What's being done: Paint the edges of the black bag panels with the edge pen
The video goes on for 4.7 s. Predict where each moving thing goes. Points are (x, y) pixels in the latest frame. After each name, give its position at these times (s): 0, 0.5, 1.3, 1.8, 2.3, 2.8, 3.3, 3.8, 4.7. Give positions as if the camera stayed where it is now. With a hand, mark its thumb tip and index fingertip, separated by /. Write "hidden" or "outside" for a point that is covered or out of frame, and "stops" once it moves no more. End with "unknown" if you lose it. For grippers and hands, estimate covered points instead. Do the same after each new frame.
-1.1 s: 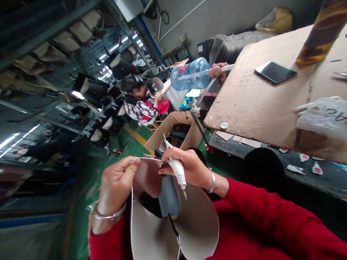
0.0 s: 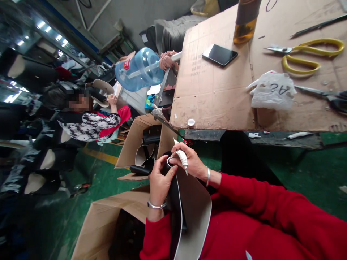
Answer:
black bag with beige lining: (187, 213) (187, 203) (187, 188) (192, 181) (195, 178) (196, 182) (195, 186) (193, 189) (193, 185)
white edge pen: (182, 157) (183, 154) (216, 134) (215, 109) (216, 110) (219, 115) (211, 122) (207, 125) (222, 109)
left hand: (176, 166)/(168, 156) (171, 160)/(174, 162) (179, 152)/(178, 151) (189, 142)/(188, 141) (190, 137)/(189, 136) (190, 141)/(190, 140) (189, 144)/(189, 143) (187, 146)/(187, 146) (191, 146)/(192, 146)
right hand: (169, 162)/(174, 153) (172, 160)/(175, 153) (197, 135)/(195, 125) (201, 115)/(203, 118) (202, 115)/(204, 119) (205, 120)/(205, 127) (199, 128)/(199, 132) (195, 131)/(196, 135) (205, 113)/(206, 120)

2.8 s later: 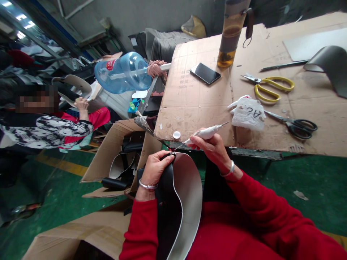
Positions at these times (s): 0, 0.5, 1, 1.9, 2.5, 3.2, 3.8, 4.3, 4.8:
black bag with beige lining: (179, 204) (178, 209) (176, 213) (176, 208) (177, 208) (173, 216) (173, 220) (173, 221) (172, 227)
white edge pen: (205, 134) (197, 139) (193, 142) (207, 128) (198, 130) (199, 136) (185, 148) (186, 152) (193, 150)
left hand: (175, 157)/(175, 154) (174, 160)/(174, 158) (171, 162)/(172, 161) (176, 162)/(177, 161) (173, 161)/(174, 159) (164, 165)/(163, 162) (163, 166)/(162, 164) (164, 166)/(164, 166) (161, 170)/(163, 170)
right hand: (191, 138)/(191, 143) (185, 145)/(185, 148) (181, 148)/(182, 150) (191, 130)/(192, 136) (186, 134)/(188, 135) (186, 140)/(186, 145) (174, 156)/(173, 158) (175, 158)/(176, 159) (181, 153)/(181, 156)

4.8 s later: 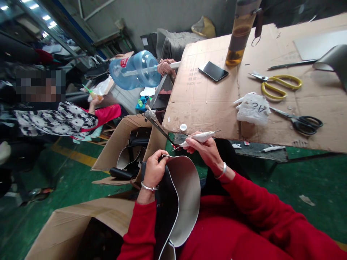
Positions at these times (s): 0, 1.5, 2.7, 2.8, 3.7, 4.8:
black bag with beige lining: (176, 206) (125, 192) (136, 202) (138, 206) (175, 226) (176, 216)
white edge pen: (199, 138) (170, 158) (169, 166) (171, 159) (172, 159) (173, 162)
left hand: (167, 157)/(169, 157) (70, 221)/(59, 226) (65, 236)/(59, 235) (71, 227)/(60, 222) outside/(150, 237) (170, 171)/(169, 169)
right hand: (188, 140)/(187, 143) (164, 170)/(161, 159) (168, 172)/(161, 171) (167, 169)/(163, 166) (166, 167)/(167, 159) (166, 169)/(168, 166)

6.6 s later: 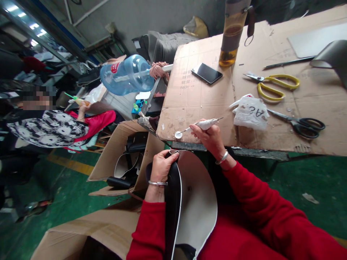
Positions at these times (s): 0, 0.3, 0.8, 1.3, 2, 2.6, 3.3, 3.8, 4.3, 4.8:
white edge pen: (204, 125) (201, 129) (200, 130) (200, 131) (201, 128) (201, 128) (200, 130) (199, 131) (204, 130) (206, 127)
left hand: (181, 154)/(178, 153) (183, 155)/(181, 154) (185, 156)/(183, 156) (184, 157)/(181, 159) (174, 152)/(171, 153) (177, 150)/(174, 150) (175, 150)/(173, 149) (176, 149)/(174, 148) (173, 152)/(172, 151) (168, 157)/(165, 155)
right hand: (192, 127)/(193, 132) (190, 132)/(194, 138) (189, 136)/(193, 143) (190, 135)/(194, 143) (189, 131)/(191, 134) (188, 131)/(190, 133) (188, 136)/(189, 141) (187, 138)/(188, 140) (191, 136)/(190, 138) (193, 129)/(191, 129)

